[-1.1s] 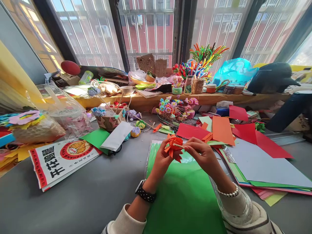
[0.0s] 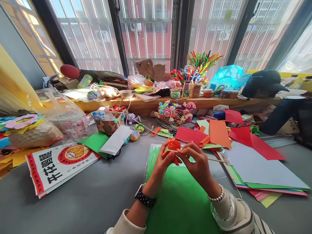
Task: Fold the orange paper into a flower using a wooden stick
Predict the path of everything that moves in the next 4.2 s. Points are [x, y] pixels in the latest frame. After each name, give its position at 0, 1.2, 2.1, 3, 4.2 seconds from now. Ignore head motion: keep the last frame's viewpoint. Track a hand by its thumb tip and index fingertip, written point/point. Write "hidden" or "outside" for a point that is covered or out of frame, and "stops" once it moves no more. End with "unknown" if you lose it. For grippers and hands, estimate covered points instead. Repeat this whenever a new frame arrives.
orange paper flower: [174, 149] [176, 147] [177, 153] [178, 153] [174, 150]
thin wooden stick: [207, 159] [201, 155] [205, 158] [206, 158] [202, 156]
left hand: [174, 152]/[174, 142] [179, 157]/[170, 140] [175, 154]/[175, 155] [175, 153]/[169, 148] [180, 158]/[176, 144]

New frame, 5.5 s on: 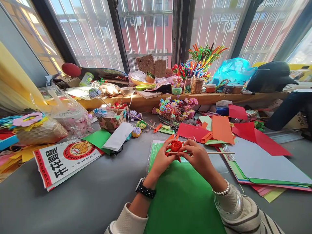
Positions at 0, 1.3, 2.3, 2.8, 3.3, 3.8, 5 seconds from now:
left hand: [182, 155]/[177, 141] [179, 155]/[176, 142] [180, 157]/[175, 142] [182, 156]/[176, 142] [182, 157]/[176, 143] [182, 157]/[176, 143] [174, 152]/[178, 148]

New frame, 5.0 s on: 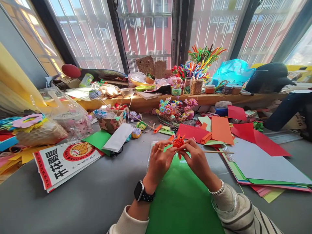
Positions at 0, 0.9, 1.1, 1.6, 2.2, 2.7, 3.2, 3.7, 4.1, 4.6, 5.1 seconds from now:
thin wooden stick: [204, 152] [204, 155] [205, 156] [205, 155] [203, 152] [202, 153] [203, 154] [203, 154] [200, 153] [187, 155] [186, 153]
left hand: [174, 153]/[178, 149] [172, 153]/[177, 151] [172, 153]/[176, 151] [173, 153]/[177, 150] [181, 156]/[177, 138] [183, 155]/[176, 142] [183, 157]/[176, 142] [183, 157]/[176, 142] [181, 154]/[175, 139] [181, 156]/[177, 141] [181, 156]/[177, 142]

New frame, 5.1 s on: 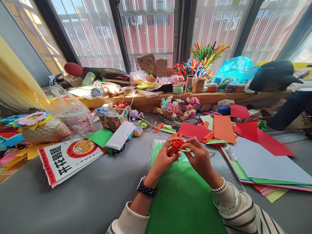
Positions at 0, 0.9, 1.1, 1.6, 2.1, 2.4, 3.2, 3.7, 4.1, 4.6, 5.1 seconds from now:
orange paper flower: [175, 146] [178, 148] [179, 149] [178, 150] [177, 152] [176, 150] [176, 150] [176, 149] [176, 149] [177, 152] [173, 145]
left hand: [182, 154]/[178, 140] [181, 156]/[178, 137] [180, 159]/[180, 143] [179, 161]/[179, 142] [179, 160]/[179, 145] [177, 157]/[177, 140] [173, 149]/[178, 148] [171, 147]/[178, 145] [177, 156]/[176, 144] [178, 157]/[179, 147] [174, 150]/[174, 142]
right hand: [185, 147]/[181, 149] [184, 153]/[181, 139] [184, 154]/[181, 142] [184, 154]/[180, 144] [183, 154]/[178, 147] [182, 152]/[178, 144] [182, 153]/[179, 147] [183, 150]/[180, 144] [182, 152]/[178, 146] [181, 153]/[179, 149] [184, 151]/[182, 140]

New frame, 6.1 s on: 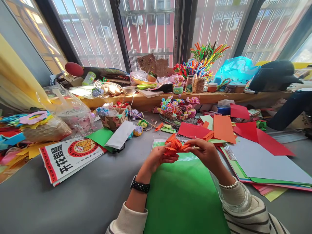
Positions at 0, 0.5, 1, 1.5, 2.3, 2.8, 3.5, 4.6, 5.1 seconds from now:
orange paper flower: [174, 146] [179, 138] [174, 142] [174, 143] [180, 151] [180, 156] [182, 163] [184, 165] [183, 166]
left hand: [171, 143]/[177, 150] [166, 139]/[164, 139] [179, 151]/[181, 143] [178, 151]/[180, 145] [181, 154]/[181, 148] [177, 149]/[176, 147] [182, 156]/[181, 152] stops
right hand: [186, 148]/[185, 145] [188, 144]/[188, 141] [183, 148]/[180, 145] [181, 149]/[181, 147] [184, 147]/[183, 146] [184, 148]/[185, 146] [182, 154]/[185, 153] [184, 155]/[185, 154] [184, 157]/[185, 155]

